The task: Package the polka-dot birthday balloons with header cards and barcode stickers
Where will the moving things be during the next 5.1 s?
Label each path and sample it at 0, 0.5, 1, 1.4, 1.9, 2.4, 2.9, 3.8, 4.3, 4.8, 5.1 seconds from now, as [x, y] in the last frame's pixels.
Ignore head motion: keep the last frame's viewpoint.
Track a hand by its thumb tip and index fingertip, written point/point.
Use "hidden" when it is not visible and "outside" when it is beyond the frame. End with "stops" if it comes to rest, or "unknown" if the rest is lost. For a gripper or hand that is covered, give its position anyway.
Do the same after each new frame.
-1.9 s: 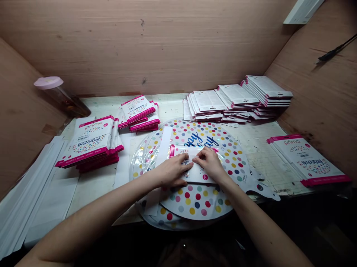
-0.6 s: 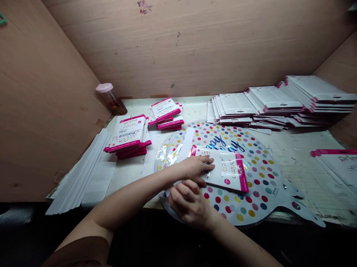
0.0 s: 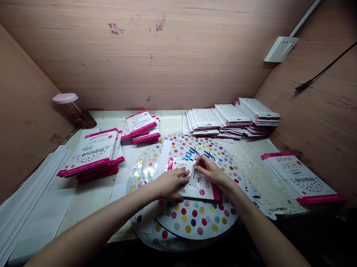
bundle of pink-and-white balloon packets: [194, 180] [194, 179] [194, 178] [192, 179] [267, 164] [298, 172] [294, 175] stops
bundle of pink-and-white balloon packets: [205, 119] [205, 119] [205, 119] [205, 119] [205, 119] [205, 119] [204, 119] [203, 177] [200, 181] [184, 175] [187, 176]
white paper strip: [192, 185] [192, 184] [193, 183] [191, 181] [269, 160] [281, 166] [291, 170] stops
white paper strip: [162, 165] [162, 165] [162, 165] [162, 165] [162, 165] [163, 174] [186, 171] [189, 205] stops
left hand: [181, 201]/[191, 181] [182, 200]/[191, 182] [182, 201]/[189, 177] [191, 173]/[190, 162] [184, 176]/[186, 166] [168, 215]/[174, 183] [189, 206]/[185, 176] [181, 180]/[176, 159] [178, 183]/[172, 172] [180, 200]/[184, 176] [184, 196]/[184, 176]
right hand: [196, 165]/[198, 165] [191, 166]/[190, 158] [190, 182]/[187, 169] [194, 207]/[190, 208] [292, 169]/[283, 165] [280, 152]/[274, 153] [201, 131]/[200, 121] [232, 188]/[224, 175] [216, 187]/[216, 175] [198, 167]/[203, 161] [185, 148]/[183, 143]

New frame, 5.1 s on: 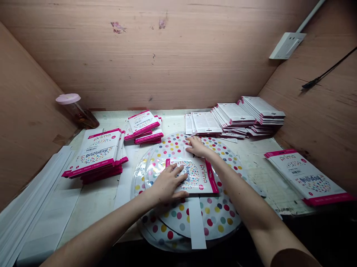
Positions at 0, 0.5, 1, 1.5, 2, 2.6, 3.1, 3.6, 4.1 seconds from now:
white paper strip: [195, 208] [194, 206] [194, 206] [194, 180] [193, 180] [188, 181] [191, 180] stops
left hand: [189, 197]/[188, 177] [188, 194]/[189, 171] [190, 196]/[191, 173] [189, 197]/[191, 165] [189, 199]/[192, 174] [187, 199]/[192, 175] stops
right hand: [188, 148]/[187, 143] [195, 176]/[187, 172] [207, 221]/[196, 218] [192, 166]/[195, 169] [191, 168]/[195, 169] [137, 232]/[126, 232] [154, 246]/[153, 254] [191, 161]/[192, 162] [190, 159]/[192, 152]

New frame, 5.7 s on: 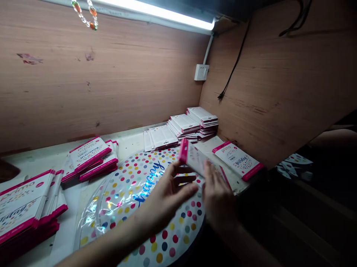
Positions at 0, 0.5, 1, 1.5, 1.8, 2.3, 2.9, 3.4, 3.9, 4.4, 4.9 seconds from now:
bundle of pink-and-white balloon packets: [202, 165] [245, 161] [231, 163] stops
white paper strip: [201, 163] [243, 158] hidden hidden hidden hidden hidden [231, 162] stops
white paper strip: hidden hidden hidden hidden hidden outside outside [149, 211] [151, 212] [165, 193] [165, 193]
white paper strip: hidden hidden hidden hidden hidden hidden hidden hidden [134, 201] [143, 203] [143, 213]
white paper strip: hidden hidden hidden hidden hidden hidden hidden hidden hidden [120, 221] [113, 228]
right hand: [207, 178]/[208, 159] [231, 167]/[227, 158] [161, 156]/[159, 149] [102, 232]/[97, 227] outside outside [108, 232]/[117, 230] [151, 193]/[157, 194] [158, 184]/[162, 190] [153, 198]/[157, 189] [155, 192]/[156, 187]

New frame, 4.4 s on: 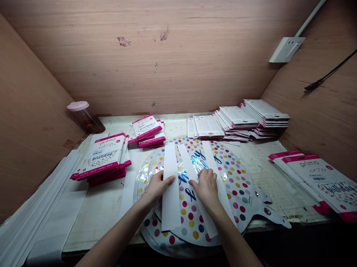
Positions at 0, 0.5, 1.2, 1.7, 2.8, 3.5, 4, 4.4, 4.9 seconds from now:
bundle of pink-and-white balloon packets: [208, 126] [208, 126] [208, 126] [208, 126] [208, 126] [208, 126] [203, 123] [202, 123] [201, 120]
white paper strip: [194, 182] [192, 190] [202, 180] stops
white paper strip: [171, 188] [166, 191] [184, 191] [188, 186] stops
white paper strip: hidden hidden [159, 191] [164, 192] [177, 185] [179, 170] stops
white paper strip: hidden hidden hidden hidden [150, 189] [154, 172] [152, 183] stops
left hand: [177, 176]/[172, 172] [175, 180]/[170, 174] [167, 176]/[167, 175] [169, 176]/[167, 176] [158, 173]/[151, 167] [152, 185]/[153, 178] [153, 184]/[155, 180] [153, 184]/[155, 181] [155, 184]/[157, 182]
right hand: [193, 181]/[198, 173] [196, 176]/[197, 172] [183, 176]/[188, 178] [167, 173]/[173, 177] [185, 151]/[187, 150] [205, 135]/[203, 131] [208, 135]/[204, 131] [208, 135]/[204, 131] [205, 126]/[201, 125]

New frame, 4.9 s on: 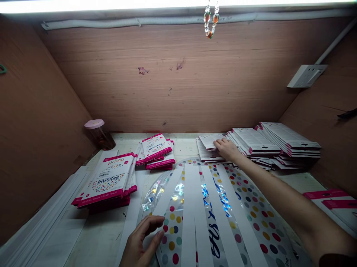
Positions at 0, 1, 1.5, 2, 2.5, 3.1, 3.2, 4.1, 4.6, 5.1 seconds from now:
bundle of pink-and-white balloon packets: [215, 142] [260, 259] [257, 230] [289, 240] [290, 243] [286, 237] [275, 226] [255, 214] [253, 212] [252, 213]
white paper strip: [237, 210] [237, 210] [237, 210] [237, 210] [237, 210] [237, 210] [237, 210] [261, 263] [275, 264] [275, 260]
left hand: [163, 228]/[165, 222] [215, 246]/[213, 237] [221, 230]/[216, 209] [232, 232]/[231, 230] [237, 234]/[233, 231] [236, 235]/[231, 222] [236, 233]/[223, 209] [246, 242]/[240, 217] [242, 240]/[240, 210] [244, 242]/[241, 212]
right hand: [219, 149]/[215, 147] [273, 259]/[263, 251] [272, 234]/[272, 216] [310, 238]/[298, 235] [302, 241]/[299, 239] unknown

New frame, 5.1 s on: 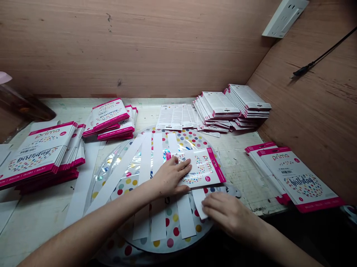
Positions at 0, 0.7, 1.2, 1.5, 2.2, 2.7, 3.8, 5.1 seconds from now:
bundle of pink-and-white balloon packets: [195, 168] [192, 169] [202, 168] [199, 170] [196, 169] [197, 170] [193, 168] [286, 171]
white paper strip: [200, 200] [194, 171] [184, 179] [177, 185] [190, 179] [192, 183] [192, 183] [301, 172]
white paper strip: [184, 204] [184, 204] [184, 204] [184, 204] [184, 204] [184, 204] [184, 204] [196, 175]
left hand: [190, 190]/[193, 168] [190, 192]/[191, 162] [188, 182]/[192, 167] [189, 192]/[192, 169] [189, 193]/[191, 167] [189, 193]/[190, 168] [189, 192]/[189, 160] [195, 222]/[200, 185]
right hand: [210, 209]/[202, 211] [190, 161]/[195, 164] [156, 189]/[152, 186] [109, 266]/[93, 264] outside [194, 156]/[196, 156] [194, 170]/[192, 160] [289, 164]/[293, 159]

